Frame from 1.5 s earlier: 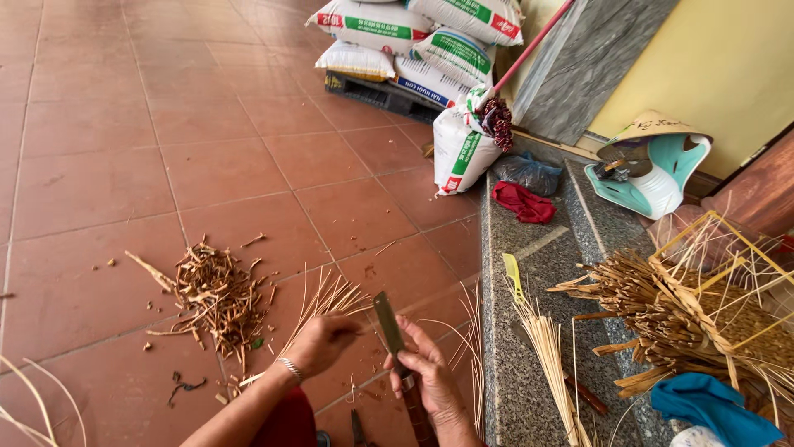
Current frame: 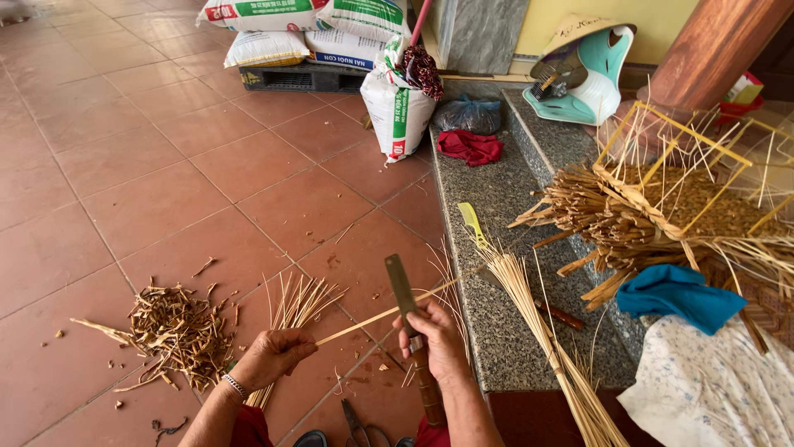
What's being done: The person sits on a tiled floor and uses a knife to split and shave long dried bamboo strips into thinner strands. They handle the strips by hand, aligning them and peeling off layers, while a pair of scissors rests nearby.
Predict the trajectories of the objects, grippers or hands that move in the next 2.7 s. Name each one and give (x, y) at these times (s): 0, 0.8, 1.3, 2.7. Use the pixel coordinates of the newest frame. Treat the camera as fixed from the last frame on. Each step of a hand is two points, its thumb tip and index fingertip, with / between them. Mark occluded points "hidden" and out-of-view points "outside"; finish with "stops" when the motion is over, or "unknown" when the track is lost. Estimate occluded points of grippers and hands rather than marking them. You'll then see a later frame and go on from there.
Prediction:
flat-bladed knife with wooden handle: (414, 339) (371, 346) (397, 340) (376, 360)
long thin bamboo strip: (366, 322) (323, 329) (328, 335) (315, 336)
left hand: (319, 345)/(321, 348) (307, 338)/(310, 337) (283, 354)/(285, 351) (303, 349)/(306, 347)
right hand: (406, 316)/(406, 312) (364, 322)/(364, 315) (395, 318)/(395, 312) (374, 339)/(369, 317)

